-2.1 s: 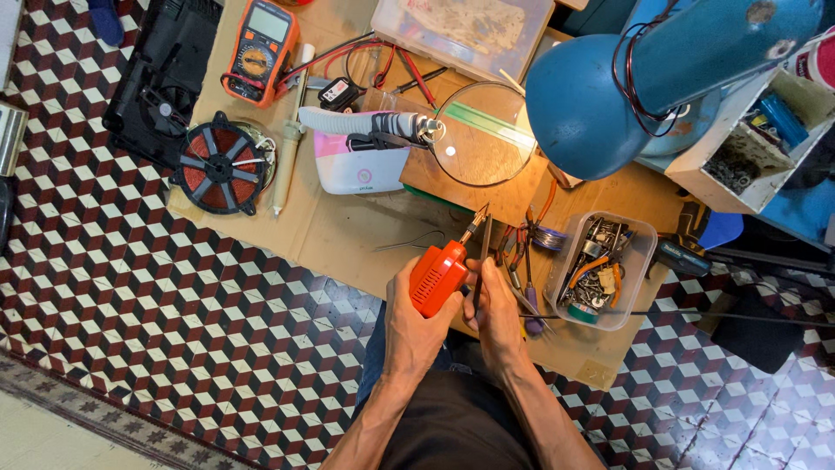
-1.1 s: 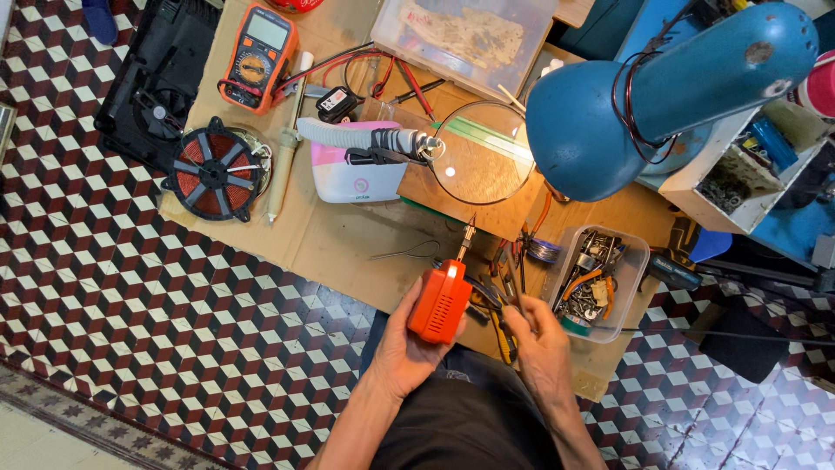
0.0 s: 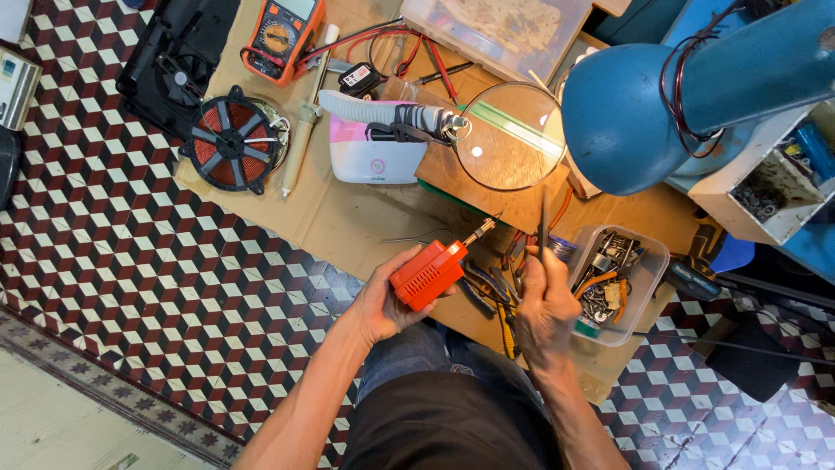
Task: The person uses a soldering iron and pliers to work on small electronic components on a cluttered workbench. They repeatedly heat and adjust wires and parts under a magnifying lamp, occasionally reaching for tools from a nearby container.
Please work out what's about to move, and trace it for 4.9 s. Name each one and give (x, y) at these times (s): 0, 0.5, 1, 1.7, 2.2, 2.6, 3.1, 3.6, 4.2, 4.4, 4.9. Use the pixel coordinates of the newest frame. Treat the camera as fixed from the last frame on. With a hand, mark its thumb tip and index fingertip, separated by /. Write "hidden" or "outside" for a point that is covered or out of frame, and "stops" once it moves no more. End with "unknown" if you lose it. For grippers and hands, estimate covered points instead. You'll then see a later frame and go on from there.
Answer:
orange soldering gun: (428, 274) (430, 276) (457, 286) stops
flat metal file: (543, 228) (516, 227) (523, 225) (514, 229) (520, 222) (526, 208) (528, 226) (526, 228) (527, 229) (524, 235) (520, 215)
left hand: (412, 245)/(447, 266) (411, 247)/(442, 267) (448, 282)/(458, 283) (451, 280)/(460, 282) (448, 276)/(457, 279) (446, 273)/(455, 276) (446, 275)/(456, 277) stops
right hand: (523, 259)/(520, 249) (521, 259)/(519, 247) (530, 264)/(539, 232) (523, 258)/(527, 228) (526, 256)/(529, 227) (527, 247)/(533, 220) (528, 250)/(536, 222) (526, 255)/(534, 225) stops

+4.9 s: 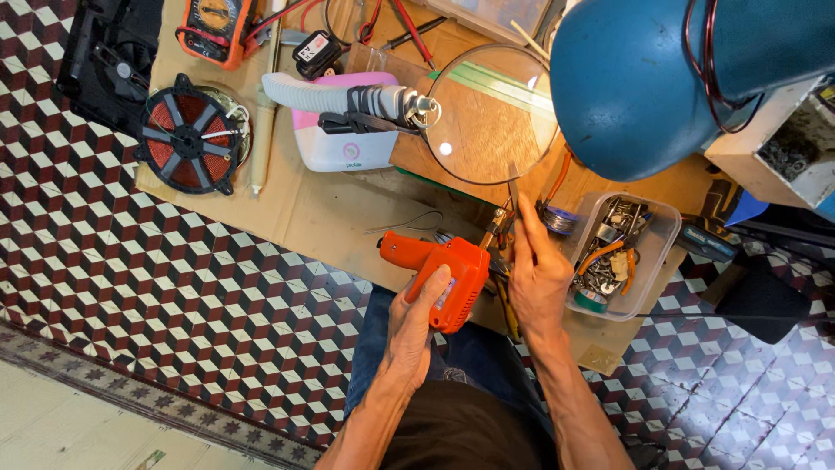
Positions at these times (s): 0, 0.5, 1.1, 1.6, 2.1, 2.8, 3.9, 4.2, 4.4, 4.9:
orange soldering gun: (447, 275) (447, 276) (460, 328) outside (414, 421) (408, 279) (427, 305) (442, 320) (486, 349) (480, 333)
flat metal file: (515, 196) (543, 193) (580, 243) (543, 324) (658, 394) (595, 415) (577, 217) (622, 255) (585, 277) (574, 334)
left hand: (442, 275)/(454, 268) (463, 288)/(451, 272) (462, 351)/(449, 310) (485, 450)/(522, 441) (389, 403)/(448, 408) (420, 311)/(414, 267) (456, 337)/(435, 289) (439, 349)/(446, 288) (444, 365)/(495, 304) (455, 386)/(479, 306)
right hand: (521, 240)/(528, 208) (542, 229)/(551, 198) (577, 279)/(568, 266) (556, 307)/(541, 297) (684, 383)/(673, 368) (636, 408)/(623, 382) (575, 258)/(564, 250) (595, 278)/(590, 267) (584, 305)/(577, 291) (520, 356)/(549, 335)

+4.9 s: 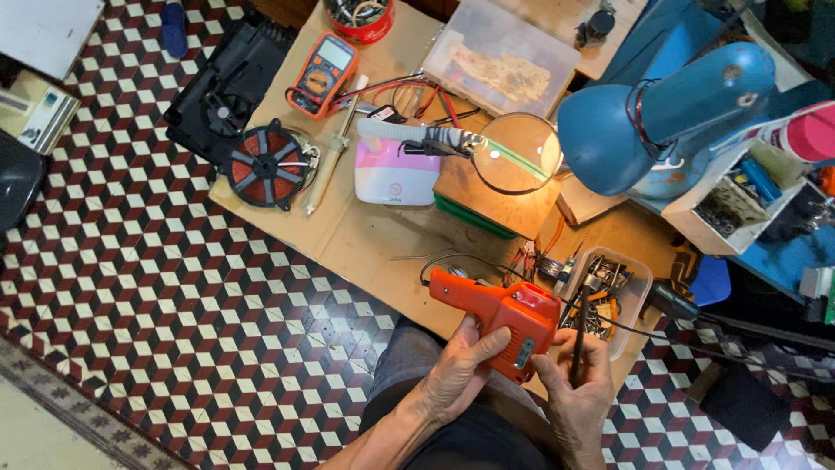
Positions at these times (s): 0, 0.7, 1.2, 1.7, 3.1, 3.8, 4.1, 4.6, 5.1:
orange soldering gun: (510, 320) (564, 310) (473, 290) (557, 309) hidden (497, 259) (497, 270) (466, 296) (474, 290)
flat metal file: (579, 337) (634, 298) (547, 305) hidden outside outside (664, 341) (555, 257) (546, 255)
left hand: (501, 327)/(513, 293) (435, 249)/(461, 271) (404, 261)/(426, 263) (560, 245)/(558, 250) (653, 241)/(641, 244) (552, 235)/(553, 238) (471, 248)/(479, 251) (453, 284)/(447, 270) (479, 298)/(474, 272)
right hand: (537, 353)/(560, 340) (603, 322)/(602, 310) (521, 311)/(526, 314) (602, 368)/(596, 366) outside (811, 410)/(791, 394) (660, 367)/(639, 354) (559, 285)/(559, 272) (552, 285)/(556, 266)

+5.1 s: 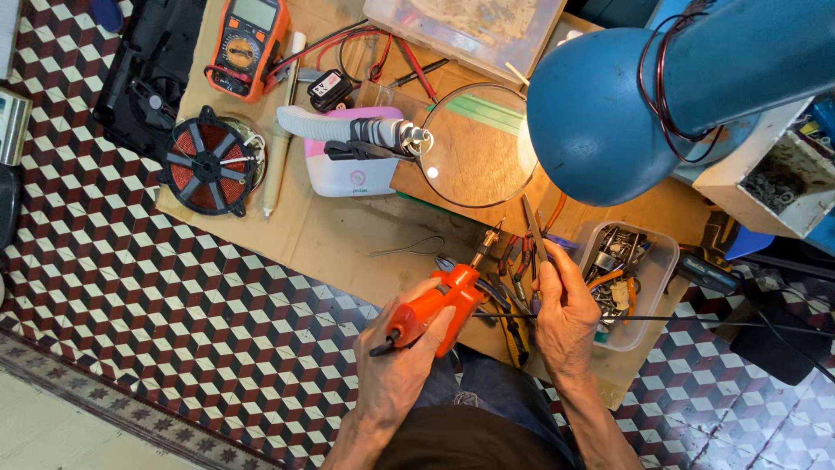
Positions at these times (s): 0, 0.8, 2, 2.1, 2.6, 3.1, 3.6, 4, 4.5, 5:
orange soldering gun: (437, 308) (450, 323) (436, 304) (437, 303) (432, 293) (424, 294) (421, 290) (426, 294) stops
flat metal file: (535, 231) (513, 229) (520, 247) (517, 237) (516, 231) (501, 208) (520, 230) (509, 240) (517, 239) (489, 209)
left hand: (444, 317)/(435, 284) (453, 349)/(448, 292) (432, 299)/(430, 276) (431, 296)/(429, 275) (418, 282)/(418, 263) (411, 276)/(414, 260) (401, 267)/(408, 267) (413, 268)/(418, 256) (404, 263)/(415, 265) (405, 263)/(416, 264)
right hand: (544, 269)/(548, 244) (520, 265)/(521, 233) (537, 282)/(536, 252) (532, 275)/(531, 244) (526, 264)/(524, 233) (517, 249)/(517, 218) (526, 260)/(526, 231) (516, 271)/(519, 239) (528, 277)/(530, 248) (510, 260)/(509, 230)

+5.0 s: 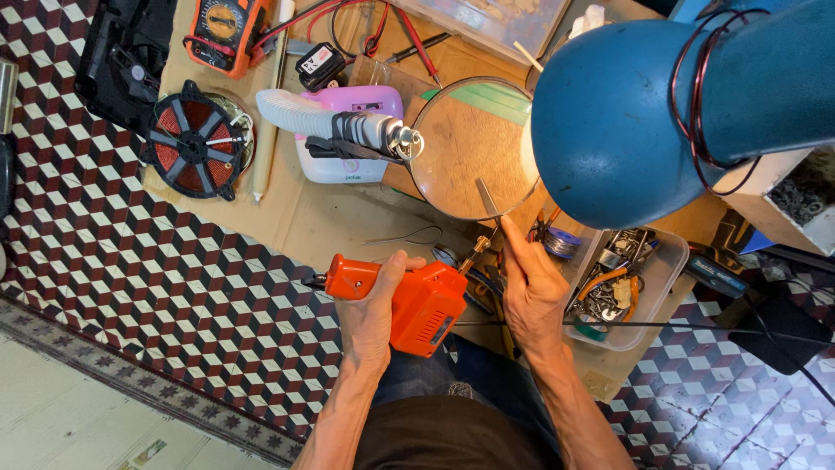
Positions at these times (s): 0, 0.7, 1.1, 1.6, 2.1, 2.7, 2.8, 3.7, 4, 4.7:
flat metal file: (492, 206) (502, 239) (507, 243) (515, 218) (510, 244) (509, 221) (508, 243) (486, 201) (493, 214) (494, 221)
left hand: (399, 262)/(411, 262) (398, 258)/(409, 260) (401, 259)/(410, 262) (398, 258)/(409, 261) (394, 244)/(403, 253) stops
right hand: (511, 262)/(512, 231) (512, 264)/(512, 233) (510, 261)/(509, 231) (524, 255)/(526, 224) (521, 280)/(524, 248) (516, 261)/(519, 229) (514, 274)/(518, 242) (502, 260)/(506, 230) stops

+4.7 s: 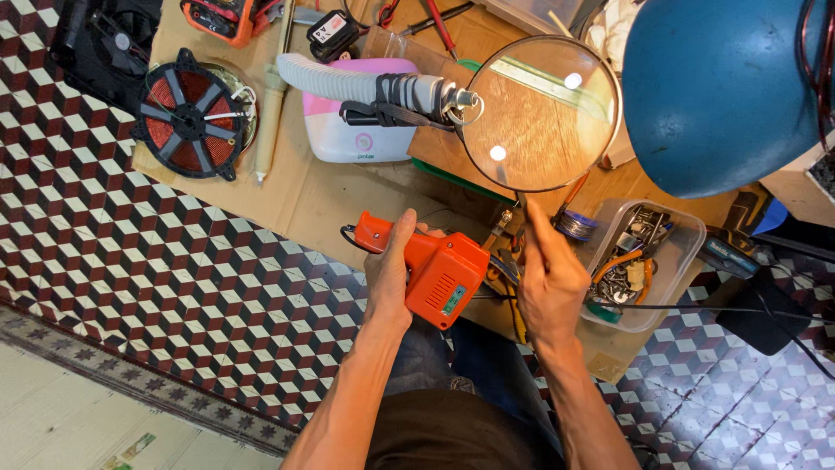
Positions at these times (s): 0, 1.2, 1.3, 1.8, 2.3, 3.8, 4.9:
orange soldering gun: (437, 272) (434, 268) (433, 265) (437, 279) (441, 320) (429, 282) (437, 264)
flat metal file: (518, 196) (529, 180) (515, 202) (534, 230) hidden (572, 223) (526, 212)
left hand: (407, 219)/(415, 229) (400, 216)/(409, 225) (400, 214)/(408, 221) (400, 220)/(429, 239) (427, 252)/(466, 283) (450, 325)/(422, 237) (448, 297)/(428, 219)
right hand: (528, 241)/(533, 209) (531, 224)/(539, 189) (523, 231)/(531, 197) (530, 265)/(504, 261) (495, 284)/(478, 279) (546, 259)/(527, 250) (515, 252)/(534, 220)

